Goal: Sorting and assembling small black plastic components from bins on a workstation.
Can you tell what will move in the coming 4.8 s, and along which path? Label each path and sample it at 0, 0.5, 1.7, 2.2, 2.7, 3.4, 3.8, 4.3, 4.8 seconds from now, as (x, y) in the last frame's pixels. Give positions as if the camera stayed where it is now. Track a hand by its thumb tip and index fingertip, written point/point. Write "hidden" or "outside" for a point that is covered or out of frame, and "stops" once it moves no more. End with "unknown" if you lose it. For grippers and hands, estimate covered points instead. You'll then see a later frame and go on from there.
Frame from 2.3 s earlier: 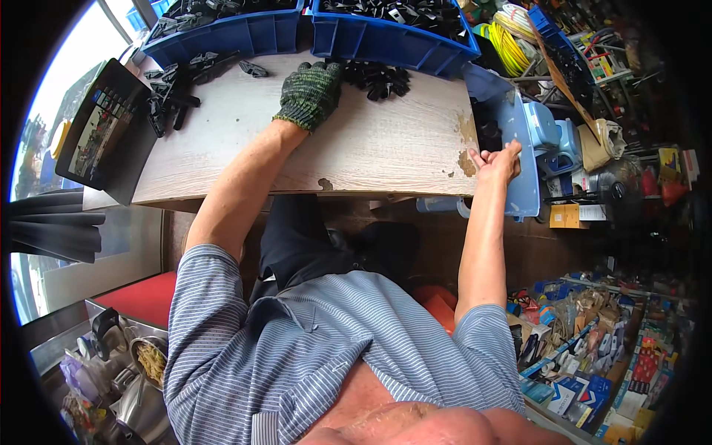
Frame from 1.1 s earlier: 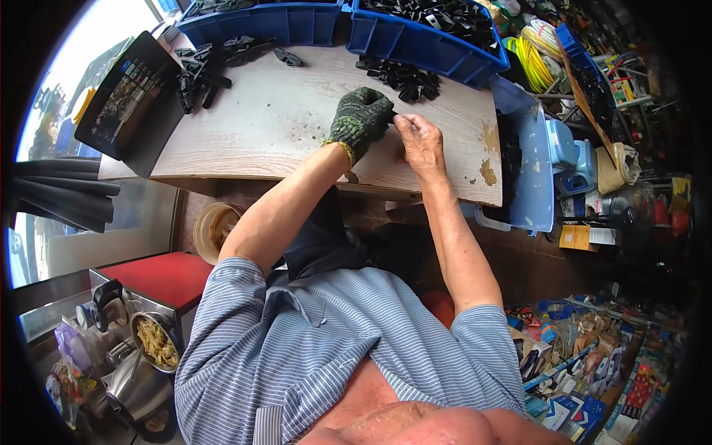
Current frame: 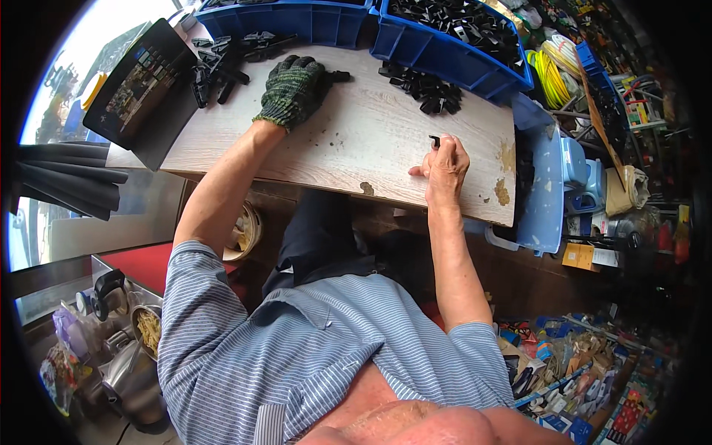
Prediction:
black plastic clamp body: (337, 77) (395, 124) (455, 152) (521, 158) hidden hidden hidden hidden hidden
small black plastic cap: (434, 140) (440, 143) (466, 153) hidden hidden hidden hidden hidden hidden
black plastic clamp body: hidden hidden hidden hidden hidden hidden hidden (315, 76) (337, 86)
left hand: (327, 80)/(322, 69) (391, 126)/(393, 119) (381, 71)/(390, 58) (385, 89)/(390, 79) (387, 83)/(384, 71) (420, 135)/(421, 121) (290, 52)/(286, 33) (314, 83)/(320, 74) (327, 96)/(340, 84)
right hand: (445, 133)/(435, 148) (454, 137)/(441, 153) (476, 146)/(467, 162) (524, 159)/(514, 164) (438, 121)/(434, 129) (431, 116)/(416, 126) (434, 121)/(423, 148) (432, 122)/(420, 146) (436, 123)/(421, 143)

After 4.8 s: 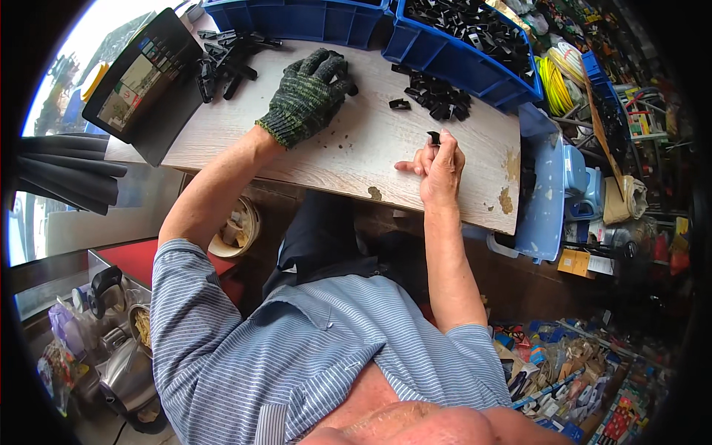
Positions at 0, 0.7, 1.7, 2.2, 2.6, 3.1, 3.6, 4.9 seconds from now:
small black plastic cap: (433, 137) (434, 138) (436, 139) (428, 143) (476, 151) (520, 162) hidden hidden
black plastic clamp body: hidden (307, 78) (358, 113) (418, 147) (468, 150) (511, 156) hidden hidden
small black plastic cap: (399, 105) (399, 105) (399, 105) (399, 105) (399, 105) (423, 121) (448, 140) (443, 152)
left hand: (336, 95)/(351, 84) (303, 79)/(298, 62) (349, 115)/(358, 107) (411, 140)/(412, 132) (431, 156)/(433, 141) (400, 106)/(407, 99) (440, 142)/(441, 117) (387, 93)/(381, 82)
right hand: (446, 129)/(429, 148) (448, 132)/(430, 151) (447, 135)/(431, 146) (441, 137)/(428, 145) (440, 140)/(436, 155) (528, 157)/(516, 163) (458, 142)/(442, 146) (453, 147)/(440, 160)

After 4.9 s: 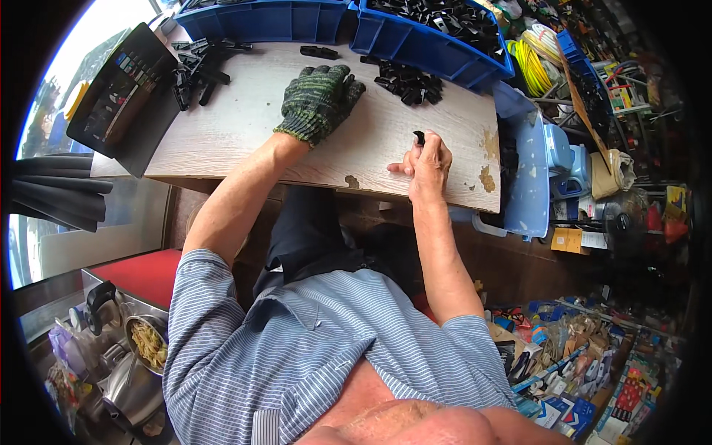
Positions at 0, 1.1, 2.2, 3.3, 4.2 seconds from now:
small black plastic cap: (418, 137) (425, 137) (429, 147) hidden hidden
left hand: (357, 84)/(351, 74) (396, 143)/(396, 134) (407, 140)/(413, 123) (386, 92)/(389, 87) (402, 118)/(408, 95)
right hand: (427, 131)/(416, 145) (436, 132)/(423, 143) (435, 135)/(431, 152) (429, 119)/(423, 126) (410, 105)/(400, 121)

